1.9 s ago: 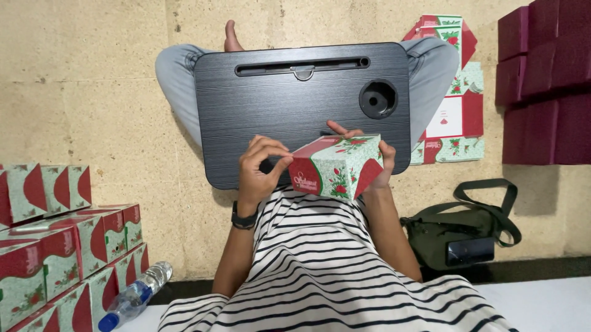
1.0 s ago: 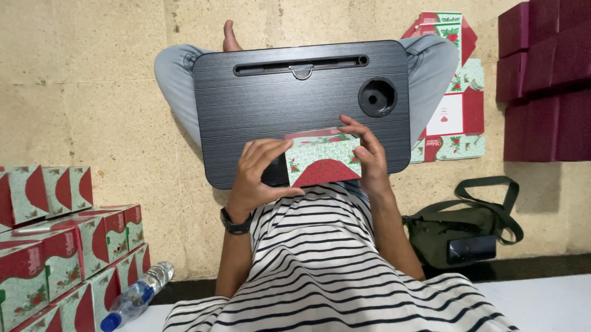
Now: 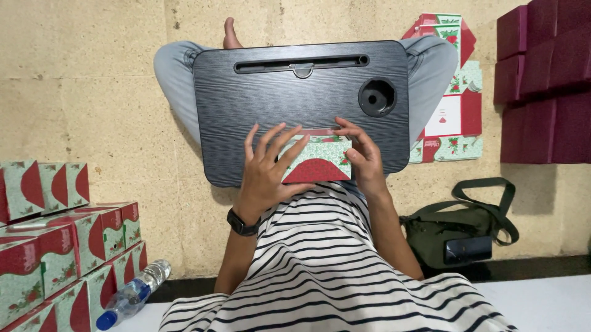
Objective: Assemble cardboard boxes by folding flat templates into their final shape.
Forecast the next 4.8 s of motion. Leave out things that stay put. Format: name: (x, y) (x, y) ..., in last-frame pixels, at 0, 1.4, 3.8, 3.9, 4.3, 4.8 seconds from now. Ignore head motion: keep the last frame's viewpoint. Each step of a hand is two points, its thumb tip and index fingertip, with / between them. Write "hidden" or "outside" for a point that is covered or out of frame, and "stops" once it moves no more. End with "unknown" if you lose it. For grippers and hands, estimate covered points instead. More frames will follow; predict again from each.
assembled red and green floral box: (317, 158) (316, 129) hidden outside hidden hidden
flat floral box template with grey back: (447, 111) (447, 111) (447, 111) (447, 111) (447, 111) (431, 115)
left hand: (316, 185)/(310, 137) (289, 193)/(255, 119) unknown
right hand: (345, 153)/(334, 133) (310, 176)/(341, 147) (384, 140)/(423, 124) (407, 140)/(443, 132) (432, 171)/(435, 171) (409, 159)/(409, 168)

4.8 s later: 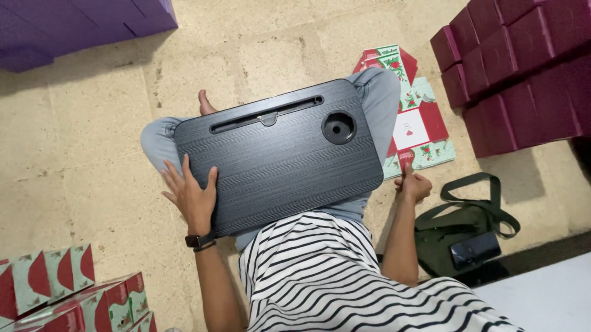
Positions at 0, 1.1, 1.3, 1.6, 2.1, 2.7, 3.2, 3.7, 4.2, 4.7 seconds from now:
flat floral box template with grey back: (413, 122) (410, 85) (354, 108) (306, 153) (274, 158) (235, 169) stops
left hand: (214, 167)/(185, 156) (230, 180)/(217, 167) (253, 184)/(259, 166) (263, 182)/(261, 175) (226, 188)/(217, 181) (162, 195)/(148, 188) (277, 194)/(285, 184) (288, 182)/(290, 180) (282, 179)/(280, 174) (290, 175)/(281, 172)
right hand: (405, 165)/(408, 174) (404, 129)/(405, 128) (321, 159)/(321, 159) (272, 207)/(268, 198) (299, 187)/(293, 178) (311, 185)/(307, 174) (313, 187)/(307, 181) (308, 177)/(304, 175) (306, 173)/(304, 167) (306, 171)/(301, 167)

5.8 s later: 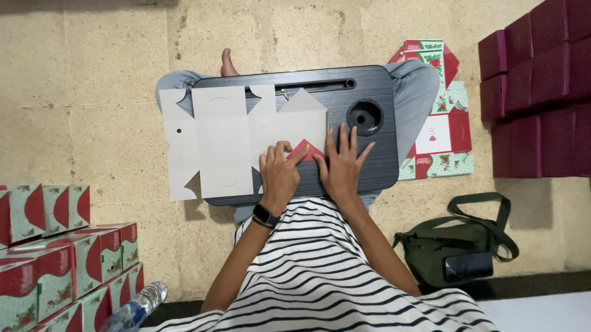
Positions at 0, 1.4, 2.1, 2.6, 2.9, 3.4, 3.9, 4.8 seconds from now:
left hand: (293, 161)/(307, 150) (325, 111)/(313, 89) (324, 109)/(312, 88) (326, 113)/(317, 90) (324, 127)/(318, 107) (322, 141)/(314, 116) (316, 143)/(314, 117) (311, 140)/(302, 114)
right hand: (313, 153)/(329, 131) (326, 122)/(336, 125) (327, 158)/(338, 161) (327, 163)/(318, 146) (324, 159)/(321, 142) (320, 159)/(324, 136) (322, 136)/(323, 118) (302, 111)/(326, 93)

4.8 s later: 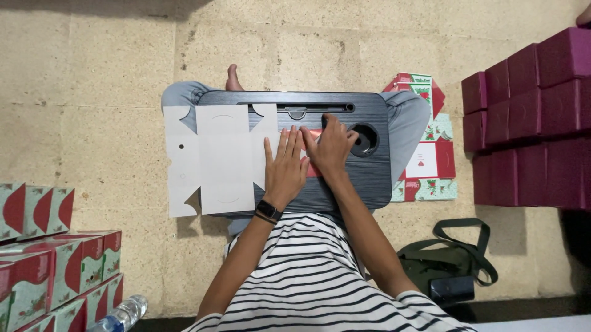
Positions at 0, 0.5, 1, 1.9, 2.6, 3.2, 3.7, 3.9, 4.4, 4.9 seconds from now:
flat floral box template with grey back: (246, 158) (245, 157) (252, 158) (265, 150) (265, 146) (268, 145) (281, 145) (298, 147) (306, 141) (309, 140)
left hand: (309, 158)/(302, 132) (308, 157)/(301, 132) (290, 189)/(285, 159) (293, 183)/(287, 171) (286, 165)/(289, 152) (288, 162)/(291, 151) (283, 181)/(285, 159) (289, 207)/(282, 171) (298, 192)/(292, 174) (285, 164)/(280, 153)
right hand: (302, 130)/(326, 115) (316, 127)/(325, 116) (326, 127)/(334, 119) (311, 177)/(308, 170) (299, 168)/(299, 156) (293, 164)/(305, 158) (312, 164)/(317, 155) (328, 166)/(324, 162) (320, 168)/(313, 165) (313, 168)/(317, 167)

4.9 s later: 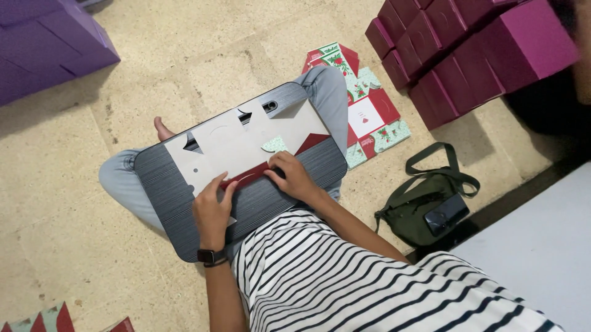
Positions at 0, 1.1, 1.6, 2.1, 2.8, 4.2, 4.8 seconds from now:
flat floral box template with grey back: (248, 149) (242, 148) (240, 150) (238, 152) (263, 145) (273, 141) (272, 140)
left hand: (236, 181)/(227, 175) (231, 177)/(215, 165) (227, 181)/(211, 168) (227, 183)/(210, 170) (252, 219)/(228, 192) (231, 216)/(235, 194) (231, 193)/(207, 179)
right hand: (265, 172)/(268, 170) (236, 178)/(248, 155) (239, 173)/(246, 157) (254, 168)/(245, 160) (261, 173)/(252, 167) (253, 180)/(251, 179) (241, 187)/(249, 178)

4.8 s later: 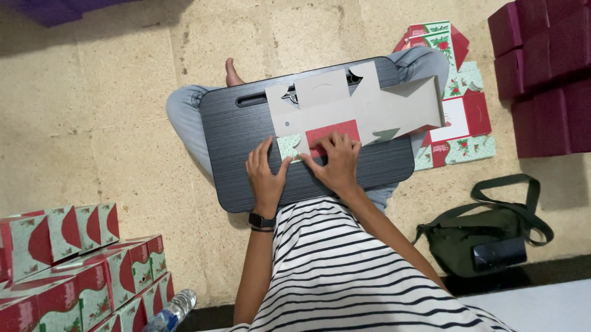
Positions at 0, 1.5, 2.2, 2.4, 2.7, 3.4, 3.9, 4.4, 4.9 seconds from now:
flat floral box template with grey back: (351, 116) (355, 113) (352, 114) (351, 115) (349, 116) (340, 115) (313, 124) (313, 123) (317, 122)
left hand: (291, 158)/(273, 137) (272, 111)/(261, 83) (284, 140)/(284, 121) (284, 141)/(284, 121) (283, 140)/(283, 121) (273, 143)/(271, 122) (246, 143)/(245, 132) (269, 105)/(253, 82) (281, 133)/(275, 133)
right hand: (304, 155)/(314, 148) (303, 154)/(315, 147) (298, 154)/(305, 137) (293, 138)/(290, 120) (289, 134)/(287, 114) (292, 149)/(288, 129) (297, 168)/(287, 152) stops

